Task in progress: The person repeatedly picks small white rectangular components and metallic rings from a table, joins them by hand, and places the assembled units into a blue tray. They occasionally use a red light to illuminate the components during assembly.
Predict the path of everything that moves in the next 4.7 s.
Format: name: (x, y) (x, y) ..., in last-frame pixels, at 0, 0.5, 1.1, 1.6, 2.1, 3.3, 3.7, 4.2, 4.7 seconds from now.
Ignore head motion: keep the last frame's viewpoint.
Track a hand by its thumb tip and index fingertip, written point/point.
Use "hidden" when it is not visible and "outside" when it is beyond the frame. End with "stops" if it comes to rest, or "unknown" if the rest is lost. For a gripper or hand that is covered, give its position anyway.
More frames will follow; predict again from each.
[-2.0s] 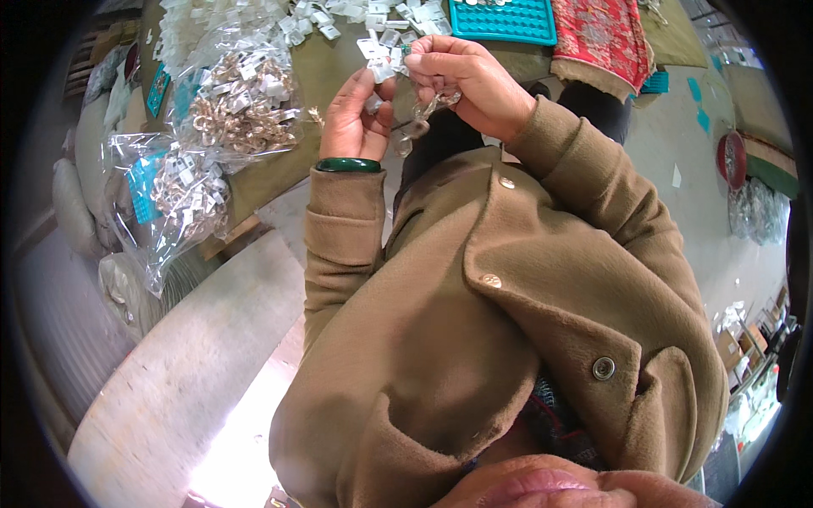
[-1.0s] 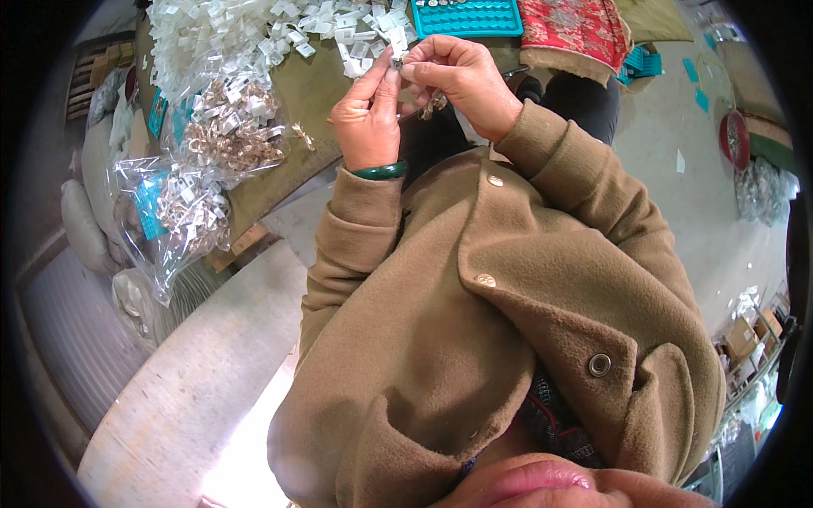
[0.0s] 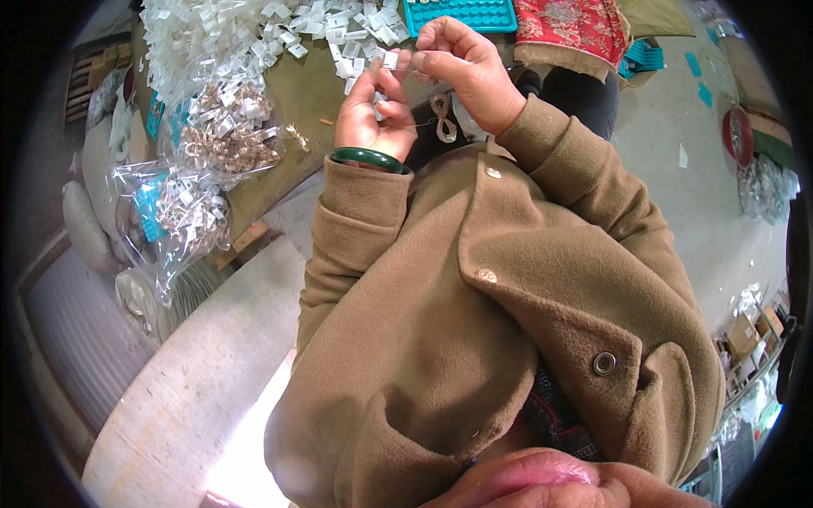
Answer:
small white plastic battery case: (391, 61) (416, 54) (425, 32) (423, 25) (427, 24) (431, 25) (442, 27) (448, 37) (451, 37)
coiled LED wire string with circuit board: (442, 117) (431, 99) (449, 83) (445, 80) (445, 82) (451, 86) (451, 94) (444, 103) (464, 118)
left hand: (369, 61)/(384, 57) (411, 60)/(414, 56) (423, 43)/(430, 36) (420, 37)/(427, 29) (426, 37)/(433, 30) (424, 34)/(433, 33) (438, 44)/(447, 36) (444, 54)/(444, 40) (431, 49)/(441, 48)
right hand: (420, 58)/(420, 48) outside outside (460, 7)/outside (447, 24)/(451, 12) (462, 5)/outside (451, 31)/(452, 19) (449, 44)/(457, 24) (452, 32)/(450, 40)

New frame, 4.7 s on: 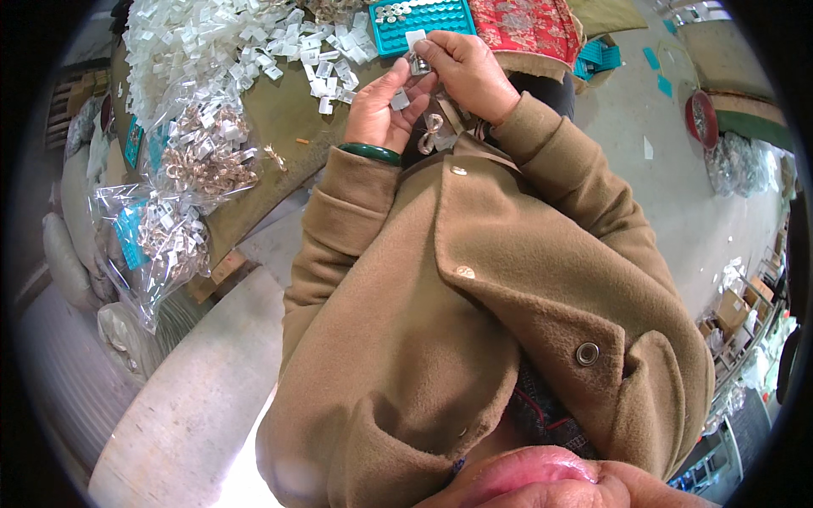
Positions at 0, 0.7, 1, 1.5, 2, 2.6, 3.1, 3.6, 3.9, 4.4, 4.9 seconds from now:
small white plastic battery case: (417, 52) (412, 62) (427, 70) (452, 66) (451, 65) (446, 68) (445, 67) (453, 50) (469, 32) (482, 26) (460, 34)
coiled LED wire string with circuit board: (432, 127) (450, 103) (441, 96) (456, 110) (445, 112) (442, 116) (443, 113) (455, 98) (469, 79) (478, 77) (458, 85)
left hand: (399, 65)/(408, 63) (390, 62)/(410, 60) (410, 64)/(429, 66) (447, 65)/(463, 65) (444, 62)/(461, 67) (440, 65)/(458, 71) (430, 61)/(456, 65) (435, 45)/(465, 45) (451, 30)/(472, 31) (464, 24)/(477, 25) (447, 26)/(465, 34)
right hand: (418, 47)/(415, 56) (424, 65)/(400, 50) (439, 78)/(425, 54) (534, 33)/(535, 28) (518, 24)/(521, 20) (514, 24)/(504, 12) (510, 24)/(497, 19) (508, 23)/(499, 19) (515, 8)/(501, 11) (494, 22)/(487, 15) (476, 31)/(468, 29)

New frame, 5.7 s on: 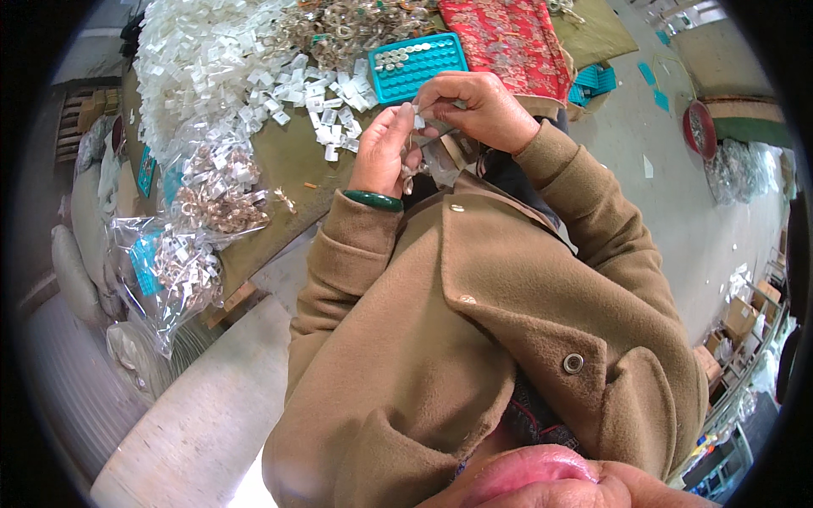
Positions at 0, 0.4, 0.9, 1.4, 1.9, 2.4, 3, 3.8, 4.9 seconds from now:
small white plastic battery case: (417, 121) (241, 147) hidden hidden hidden hidden hidden hidden hidden
coiled LED wire string with circuit board: (409, 175) (260, 161) hidden hidden hidden hidden hidden hidden hidden
coiled LED wire string with circuit board: hidden hidden hidden (331, 46) (350, 80) (372, 119) (384, 110) (380, 125) (400, 152)
left hand: (406, 107)/(424, 108) (245, 142)/(244, 126) (204, 169)/(195, 162) (307, 101)/(317, 87) (325, 104)/(326, 94) (353, 110)/(360, 101) (381, 116)/(381, 112) (390, 123)/(388, 120) (379, 134)/(381, 137)
right hand: (431, 111)/(424, 105) (389, 56)/(385, 55) (346, 28)/(361, 26) (336, 37)/(339, 32) (353, 65)/(352, 69) (373, 89)/(360, 80) (386, 110)/(390, 107) (393, 115)/(392, 110) (395, 146)/(396, 139)

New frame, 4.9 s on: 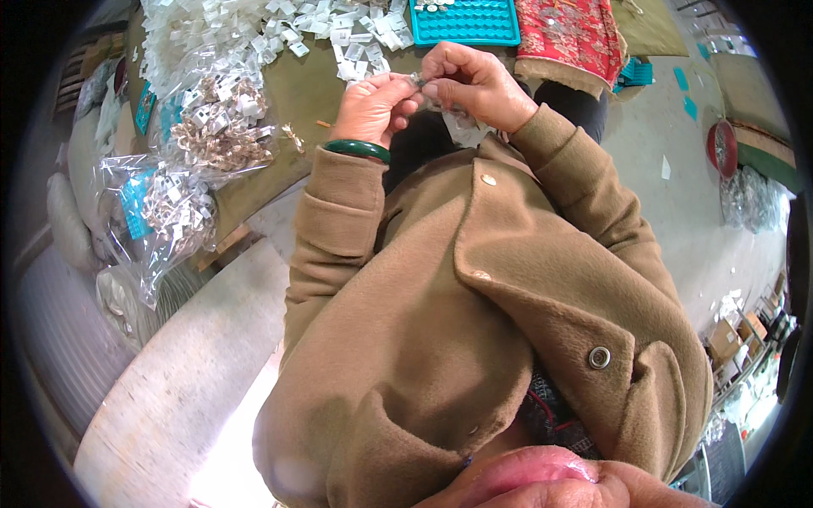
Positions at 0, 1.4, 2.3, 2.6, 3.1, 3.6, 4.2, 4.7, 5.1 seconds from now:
coiled LED wire string with circuit board: (432, 99) (393, 81) (435, 102) (437, 102) (423, 87) (437, 59) (431, 67) (444, 69) (469, 76)
small white plastic battery case: hidden (375, 63) (391, 57) (391, 47) (400, 40) (393, 46) (399, 52) (412, 48) (429, 53)
left hand: (410, 76)/(411, 79) (358, 66)/(367, 51) (378, 67)/(381, 48) (383, 65)/(384, 42) (397, 63)/(390, 38) (391, 51)/(395, 47) (377, 49)/(392, 45) (394, 46)/(410, 42) (434, 65)/(439, 54)
right hand: (427, 91)/(430, 84) (383, 67)/(385, 64) (418, 57)/(410, 56) (417, 56)/(412, 61) (407, 61)/(405, 59) (415, 62)/(414, 48) (433, 51)/(439, 44) (468, 35)/(473, 31) outside

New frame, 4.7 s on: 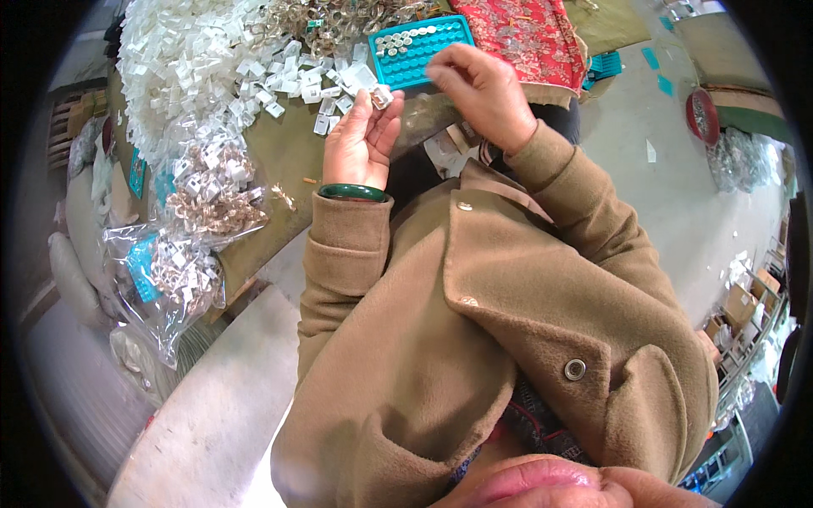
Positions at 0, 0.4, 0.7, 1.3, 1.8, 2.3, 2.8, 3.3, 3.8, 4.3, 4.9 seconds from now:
coiled LED wire string with circuit board: (413, 112) (438, 114) (441, 119) (430, 98) (424, 109) (411, 98) (408, 95) (419, 105) (412, 92) (404, 83) (393, 71)
small white plastic battery case: (380, 97) (397, 97) (401, 82) (389, 67) (399, 70) (382, 67) (379, 67) (384, 67) (387, 58) (391, 35) (370, 35)
left hand: (362, 97)/(377, 90) (403, 109)/(407, 96) (399, 97)/(405, 89) (390, 82)/(394, 73) (399, 89)/(400, 78) (375, 81)/(382, 72) (362, 77)/(376, 70) (374, 79)/(386, 75) (379, 72)/(388, 61) (388, 56)/(380, 38) (363, 54)/(364, 40)
right hand: (430, 75)/(434, 69) (431, 27)/(430, 20) (434, 29)/(429, 21) (421, 44)/(426, 36) (411, 84)/(409, 76) (395, 74)/(388, 67) (413, 73)/(381, 66) (406, 55)/(398, 50) (404, 59)/(400, 49) (422, 42)/(419, 35) (384, 48)/(381, 35)

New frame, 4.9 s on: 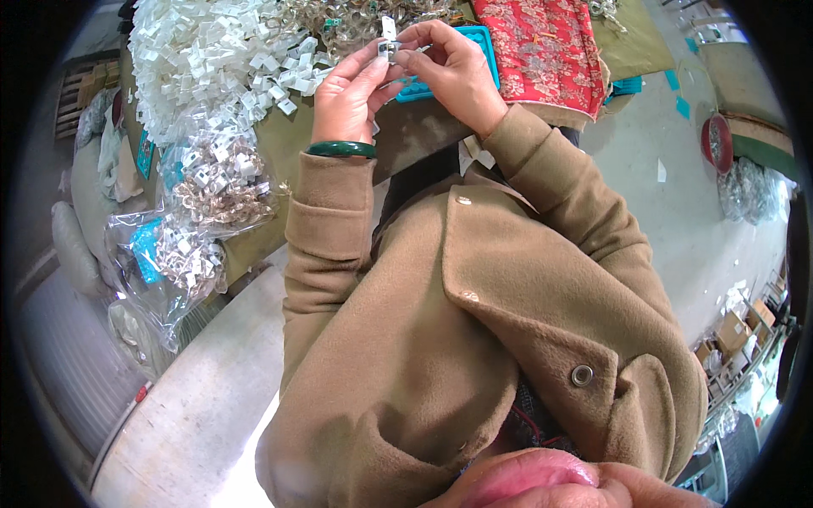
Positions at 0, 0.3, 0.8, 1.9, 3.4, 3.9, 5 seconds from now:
coiled LED wire string with circuit board: (409, 79) (412, 85) (417, 95) (400, 102) (385, 91) (400, 107) (423, 138)
small white plastic battery case: (389, 39) (394, 45) (389, 51) (393, 58) (365, 47) (370, 65) (385, 100)
left hand: (380, 60)/(382, 43) (379, 65)/(387, 49) (386, 70)/(393, 56) (392, 77)/(389, 56) (362, 68)/(360, 51) (368, 87)/(374, 72) (384, 112)/(394, 102)
right hand: (402, 56)/(400, 41) (400, 61)/(403, 49) (399, 67)/(404, 59) (404, 67)/(403, 57) (438, 49)/(433, 38) (375, 81)/(382, 68) (411, 91)/(414, 84)

